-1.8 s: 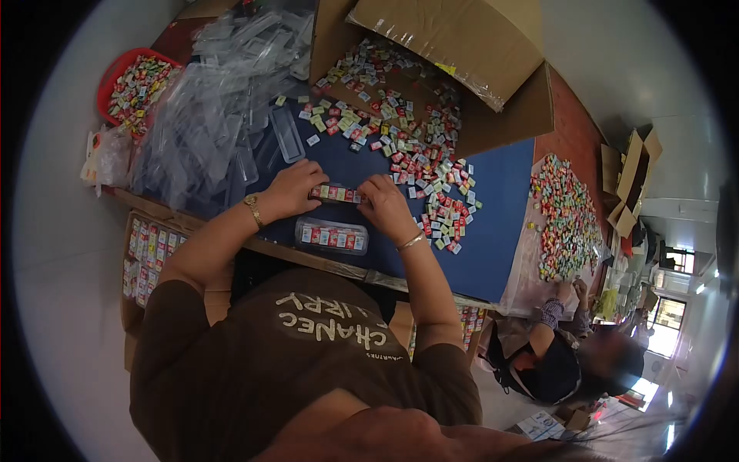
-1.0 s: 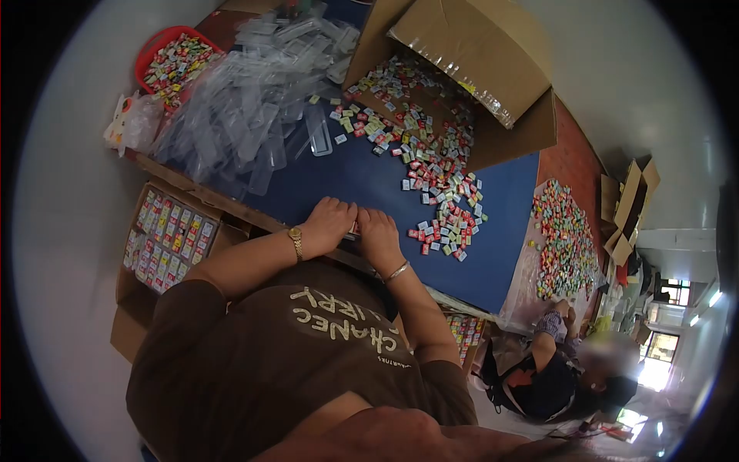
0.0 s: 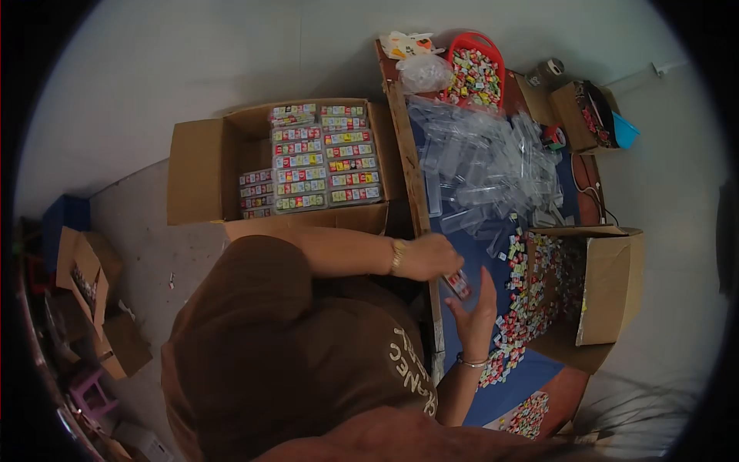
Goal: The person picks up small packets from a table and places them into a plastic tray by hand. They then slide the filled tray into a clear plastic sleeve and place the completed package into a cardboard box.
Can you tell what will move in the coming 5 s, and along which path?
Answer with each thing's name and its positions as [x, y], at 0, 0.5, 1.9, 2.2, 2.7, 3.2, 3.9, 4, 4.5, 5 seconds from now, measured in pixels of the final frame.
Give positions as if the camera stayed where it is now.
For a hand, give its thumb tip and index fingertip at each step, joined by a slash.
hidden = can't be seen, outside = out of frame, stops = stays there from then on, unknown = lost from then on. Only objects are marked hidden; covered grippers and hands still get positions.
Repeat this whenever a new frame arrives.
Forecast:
clear plastic tray filled with packets: [457, 283] [246, 145] [262, 156] [264, 169] [264, 168] [258, 164] hidden hidden hidden hidden
stack of filled clear plastic trays: [456, 285] [247, 147] [263, 159] [264, 171] [264, 170] [258, 166] hidden hidden hidden hidden
clear plastic tray: hidden hidden hidden hidden hidden hidden hidden [490, 231] [460, 299] [457, 303]
left hand: [438, 271]/[447, 265] [230, 144]/[234, 137] [273, 154]/[259, 161] [273, 162]/[263, 169] [273, 157]/[265, 165] [247, 133]/[247, 127] [477, 221]/[485, 220] [495, 241]/[503, 240] [469, 307]/[474, 305] [500, 288]/[510, 287]
right hand: [451, 299]/[480, 269] [423, 252]/[434, 227] [428, 253]/[429, 239] [427, 255]/[425, 241] [374, 280]/[372, 264] [342, 414]/[303, 383] [449, 456]/[414, 440] [471, 458]/[446, 436] [509, 328]/[519, 328] [493, 316]/[505, 311]

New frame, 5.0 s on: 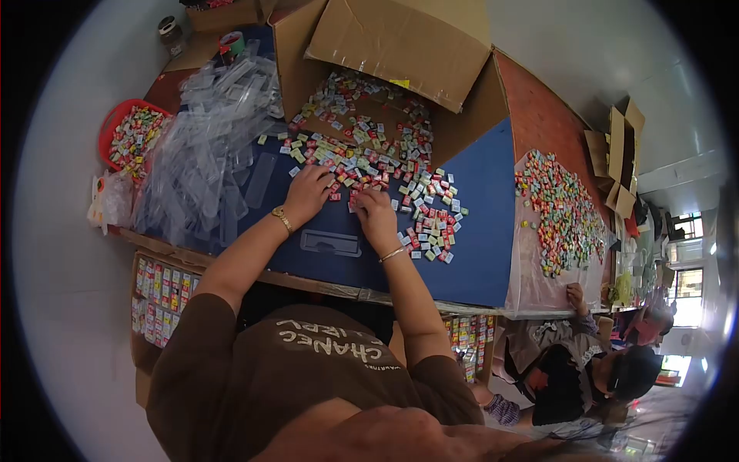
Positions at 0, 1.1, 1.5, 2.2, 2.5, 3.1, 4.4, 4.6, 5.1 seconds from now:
left hand: [327, 189]/[331, 176] [320, 222]/[324, 210] [315, 226]/[318, 213] [323, 228]/[326, 214] [295, 181]/[299, 172] [311, 229]/[315, 210] [348, 231]/[353, 218] [340, 230]/[344, 216] [316, 226]/[324, 211]
right hand: [357, 209]/[358, 193] [347, 225]/[346, 217] [335, 227]/[335, 213] [346, 218]/[349, 205] [353, 211]/[353, 204] [351, 227]/[351, 215] [367, 211]/[368, 204] [354, 222]/[357, 213] [346, 228]/[343, 214]

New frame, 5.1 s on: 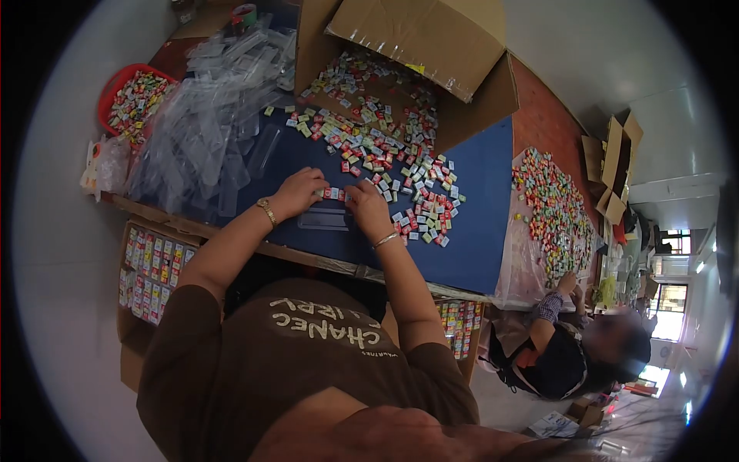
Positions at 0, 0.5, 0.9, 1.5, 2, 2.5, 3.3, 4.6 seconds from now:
clear plastic tray: [264, 150] [264, 150] [266, 145] [338, 185] [327, 213] stops
row of small colorful packets: [334, 194] [328, 217] [329, 214] [328, 223] stops
left hand: [318, 201]/[326, 186] [305, 228]/[309, 215] [284, 168]/[281, 154] [318, 182]/[324, 173] [345, 178]/[349, 171] [336, 191]/[343, 181] [333, 193]/[340, 180] [321, 192]/[324, 180]
right hand: [348, 204]/[346, 190] [350, 227]/[350, 218] [354, 221]/[357, 217] [360, 193]/[364, 182] [374, 195]/[375, 189] [360, 187]/[365, 176] [352, 197]/[355, 188] [357, 198]/[358, 186]

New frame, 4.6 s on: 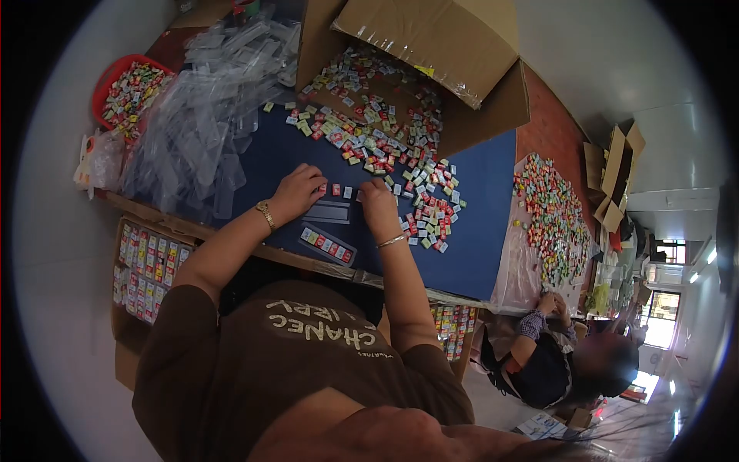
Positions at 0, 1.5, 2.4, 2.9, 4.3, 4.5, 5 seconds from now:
left hand: [320, 194]/[324, 182] [321, 199]/[328, 182] [323, 200]/[332, 183] [326, 202]/[334, 185] [319, 200]/[327, 180] [318, 200]/[326, 182] [343, 196]/[348, 180]
right hand: [357, 201]/[358, 189] [371, 173]/[370, 165] [350, 203]/[349, 186] [373, 201]/[373, 186] [354, 214]/[361, 205] [353, 201]/[361, 189] [362, 193]/[362, 181]

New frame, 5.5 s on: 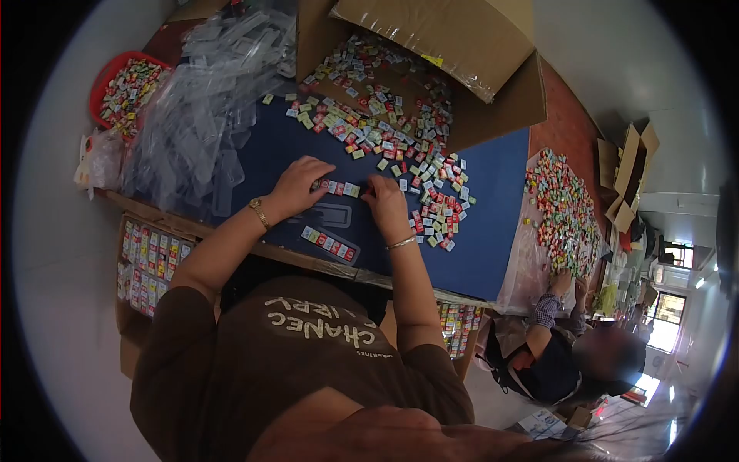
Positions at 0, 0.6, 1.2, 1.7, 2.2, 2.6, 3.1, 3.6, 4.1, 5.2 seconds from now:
clear plastic tray: [326, 215] [326, 215] [326, 215] [326, 215] [318, 212] [321, 201] [326, 244] stops
clear plastic tray: [222, 194] [222, 194] [222, 194] [222, 194] [222, 194] [222, 194] [222, 194] [225, 175] [233, 189] [312, 207]
row of small colorful packets: [339, 188] [338, 188] [340, 188] [334, 190] [319, 212] [321, 201] [326, 244] stops
left hand: [325, 189]/[332, 167] [309, 193]/[320, 174] [313, 192]/[323, 174] [318, 194]/[324, 184] [292, 218]/[296, 200] [294, 210]/[305, 187] [298, 250]/[310, 228] [253, 193]/[246, 173] [245, 191]/[238, 172] [325, 183]/[330, 167]
right hand: [365, 197]/[370, 178] [366, 203]/[368, 187] [363, 198]/[371, 182] [348, 200]/[345, 184] [344, 218]/[345, 205] [344, 216]/[345, 199] [346, 259]/[351, 244] [350, 249]/[354, 236] [392, 194]/[414, 175] [343, 167]/[347, 156]

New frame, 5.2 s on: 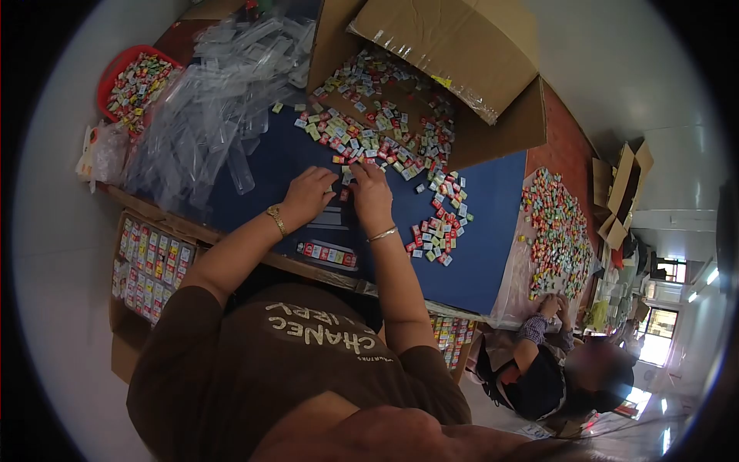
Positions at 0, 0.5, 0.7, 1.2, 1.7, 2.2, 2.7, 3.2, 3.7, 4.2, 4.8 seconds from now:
row of small colorful packets: [343, 194] [343, 195] [342, 196] [342, 196] [338, 196] [345, 198] [349, 199] [346, 200] [348, 200] [344, 200] [328, 221]
left hand: [330, 195]/[336, 179] [330, 197]/[338, 184] [340, 172]/[349, 165] [317, 190]/[321, 178] [317, 204]/[324, 186] [330, 205]/[337, 190] [333, 205]/[339, 191] [327, 205]/[336, 189] [324, 205]/[334, 190] [325, 203]/[333, 192] [302, 222]/[306, 205]
right hand: [348, 180]/[353, 170] [353, 194]/[357, 186] [359, 175]/[359, 166] [360, 205]/[358, 189] [364, 197]/[365, 183] [364, 203]/[365, 190] [381, 207]/[383, 194] [380, 192]/[381, 177] [371, 207]/[369, 196] [361, 207]/[358, 193] [353, 226]/[356, 221]

